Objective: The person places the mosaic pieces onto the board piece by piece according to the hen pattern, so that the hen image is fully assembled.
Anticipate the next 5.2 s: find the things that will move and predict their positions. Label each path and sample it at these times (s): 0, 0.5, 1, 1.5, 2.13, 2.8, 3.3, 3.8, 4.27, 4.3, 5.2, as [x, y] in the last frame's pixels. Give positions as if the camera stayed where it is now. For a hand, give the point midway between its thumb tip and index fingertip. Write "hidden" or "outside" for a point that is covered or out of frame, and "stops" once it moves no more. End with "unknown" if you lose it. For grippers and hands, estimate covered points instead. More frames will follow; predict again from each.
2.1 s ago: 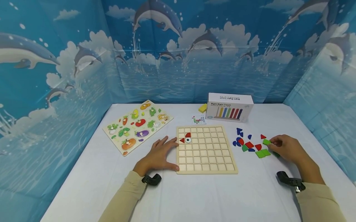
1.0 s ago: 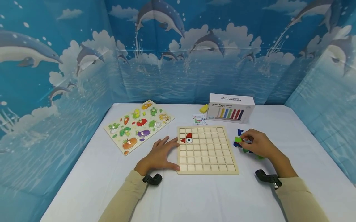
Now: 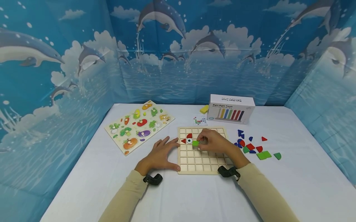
light green square tile: [196, 143] [191, 146] stops
right hand: [203, 145] [199, 147] [198, 148] [198, 148] [198, 148] [198, 148] [199, 146] [226, 145] [267, 151] [269, 152] [273, 155]

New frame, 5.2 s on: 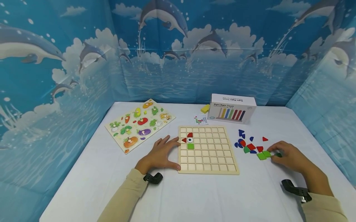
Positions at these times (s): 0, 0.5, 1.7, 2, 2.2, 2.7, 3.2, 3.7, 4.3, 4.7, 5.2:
light green square tile: [267, 154] [268, 152] [247, 145] [233, 144] [222, 144] [202, 147] [194, 150] [191, 152] stops
right hand: [274, 155] [275, 155] [255, 147] [241, 146] [230, 146] [210, 148] [202, 152] [200, 154] stops

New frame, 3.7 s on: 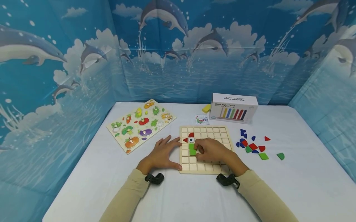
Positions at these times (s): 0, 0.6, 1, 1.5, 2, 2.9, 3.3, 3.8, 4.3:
right hand: [201, 154] [201, 154] [201, 154] [201, 153] [218, 147] [285, 152] [288, 157] stops

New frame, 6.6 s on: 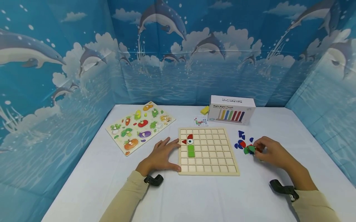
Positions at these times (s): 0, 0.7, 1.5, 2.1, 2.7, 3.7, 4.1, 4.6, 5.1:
dark green quarter-circle tile: [251, 149] [221, 147] [197, 158] [193, 161] stops
right hand: [259, 151] [229, 148] [205, 159] [200, 162] [200, 162] [200, 162] [210, 159] [245, 154] [270, 158]

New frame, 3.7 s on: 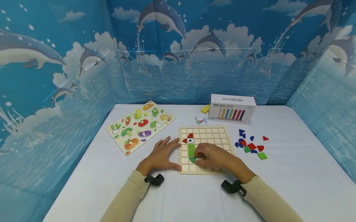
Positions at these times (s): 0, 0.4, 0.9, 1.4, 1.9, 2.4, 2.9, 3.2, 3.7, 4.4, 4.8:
light green square tile: [262, 155] [262, 155] [262, 155] [262, 155] [260, 156] [260, 156] [261, 155] [261, 156] [260, 155] [242, 151] [221, 149]
right hand: [200, 161] [211, 158] [245, 152] [270, 157] [269, 158] [269, 159] [269, 159] [269, 159] [267, 159] [250, 153] [230, 150]

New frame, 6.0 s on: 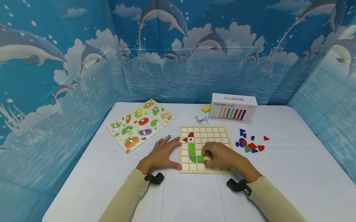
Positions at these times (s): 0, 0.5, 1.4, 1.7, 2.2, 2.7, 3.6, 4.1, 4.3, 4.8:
right hand: [209, 160] [209, 160] [208, 160] [208, 160] [223, 154] [252, 150] [252, 153] [250, 153] [248, 156] [251, 156]

